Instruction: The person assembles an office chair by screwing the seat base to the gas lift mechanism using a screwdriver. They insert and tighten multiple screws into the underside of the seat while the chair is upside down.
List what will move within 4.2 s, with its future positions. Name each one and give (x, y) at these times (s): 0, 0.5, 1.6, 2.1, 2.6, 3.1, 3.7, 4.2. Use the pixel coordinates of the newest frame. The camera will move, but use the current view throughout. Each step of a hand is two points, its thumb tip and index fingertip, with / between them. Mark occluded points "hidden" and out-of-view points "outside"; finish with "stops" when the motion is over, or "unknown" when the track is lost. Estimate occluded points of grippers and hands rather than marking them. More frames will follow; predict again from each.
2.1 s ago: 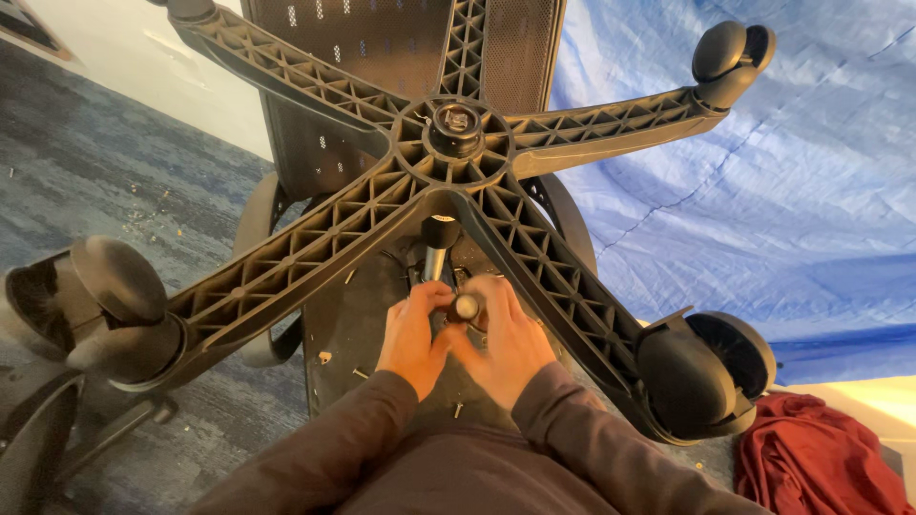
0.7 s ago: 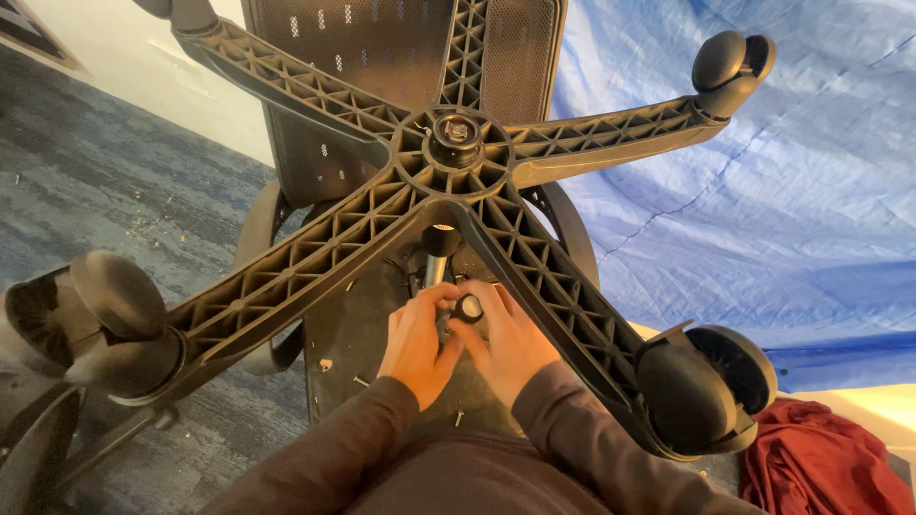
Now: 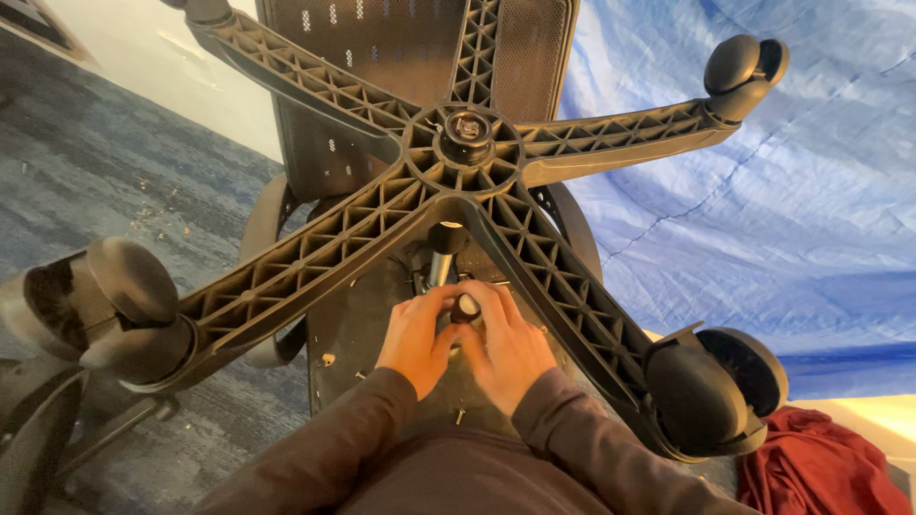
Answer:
black and red screwdriver: (467, 306) (464, 311) (461, 323) (463, 319) (455, 334) (455, 328) (470, 351) (476, 331)
left hand: (453, 332)/(457, 292) (462, 331)/(457, 289) (462, 335)/(458, 307) (460, 353)/(458, 307) (447, 347)/(459, 312) (444, 341)/(450, 303) (458, 354)/(463, 326) (455, 348)/(465, 307)
right hand: (457, 338)/(465, 291) (453, 328)/(467, 294) (452, 344)/(454, 300) (449, 335)/(459, 298) (443, 349)/(456, 311) (447, 354)/(452, 312) (447, 358)/(460, 326) (454, 352)/(466, 312)

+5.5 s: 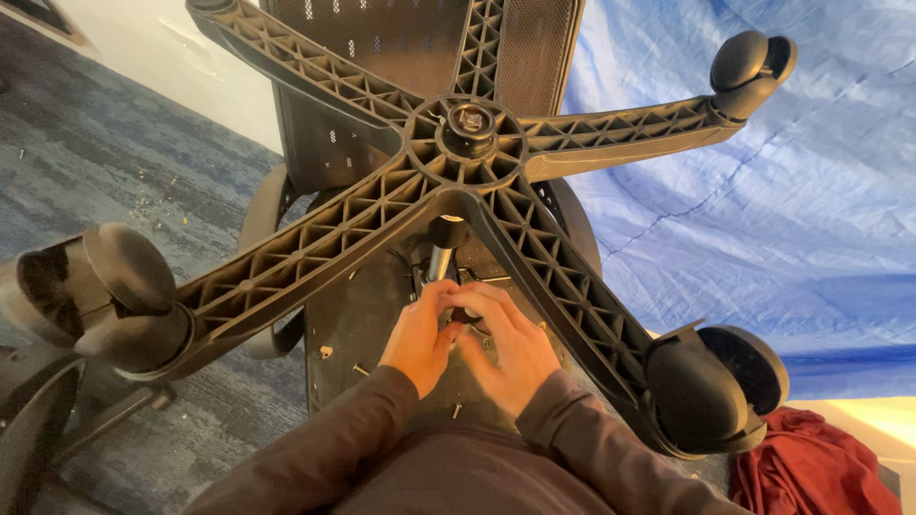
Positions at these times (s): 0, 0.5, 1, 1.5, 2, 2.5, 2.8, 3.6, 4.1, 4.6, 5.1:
black and red screwdriver: (465, 315) (475, 317) (467, 323) (477, 333) (476, 320) (462, 315) (471, 317) (472, 333) (440, 315) (465, 341) (485, 320)
left hand: (456, 328)/(456, 292) (462, 343)/(462, 303) (463, 351)/(464, 309) (456, 346)/(465, 314) (455, 333)/(461, 294) (457, 330)/(452, 299) (453, 332)/(458, 298) (448, 343)/(458, 307) (443, 326)/(439, 288) (443, 340)/(440, 286) (277, 324)/(245, 284)
right hand: (459, 344)/(460, 306) (459, 336)/(468, 300) (450, 336)/(469, 301) (451, 341)/(468, 309) (455, 338)/(461, 302) (456, 346)/(455, 300) (450, 340)/(460, 300) (451, 345)/(460, 308) (451, 348)/(450, 301) (447, 349)/(467, 322) (481, 331)/(495, 309)

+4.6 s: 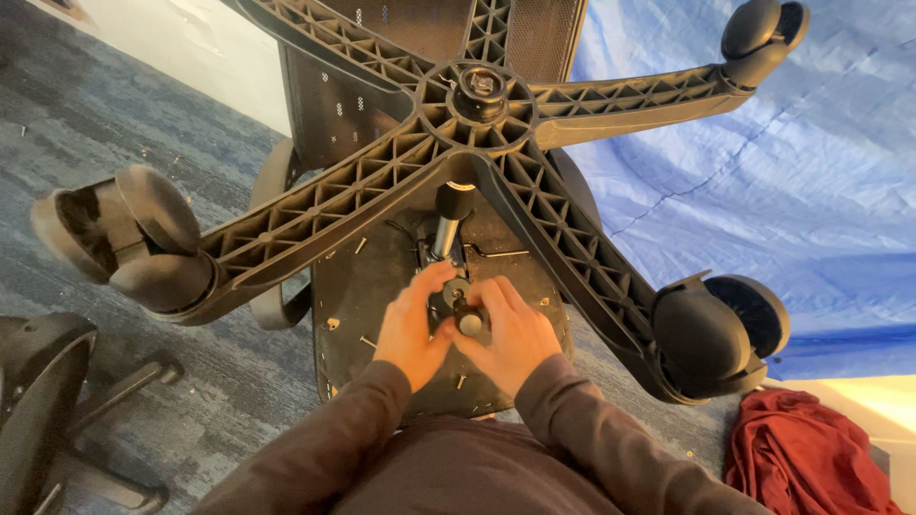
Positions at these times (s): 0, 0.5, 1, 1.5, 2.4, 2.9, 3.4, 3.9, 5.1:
black and red screwdriver: (469, 322) (489, 301) (488, 311) (513, 302) (512, 334) (455, 330) (448, 318) (453, 315) (445, 321)
black office chair with wheeled base: (455, 199) (450, 193) (446, 190) (454, 194) (469, 184) (478, 198) stops
left hand: (447, 321)/(444, 267) (280, 302)/(247, 262) (326, 372)/(336, 344) (503, 403)/(568, 333) (358, 396)/(383, 354) (440, 322)/(446, 339) (447, 336)/(447, 338) (452, 329)/(445, 334) (441, 366)/(425, 344)
right hand: (451, 330)/(471, 303) (485, 313)/(499, 291) (475, 317)/(489, 295) (500, 310)/(509, 284) (505, 339)/(518, 321) (466, 343)/(462, 346) (452, 345)/(444, 333) (442, 341)/(439, 330) (437, 325)/(425, 336)

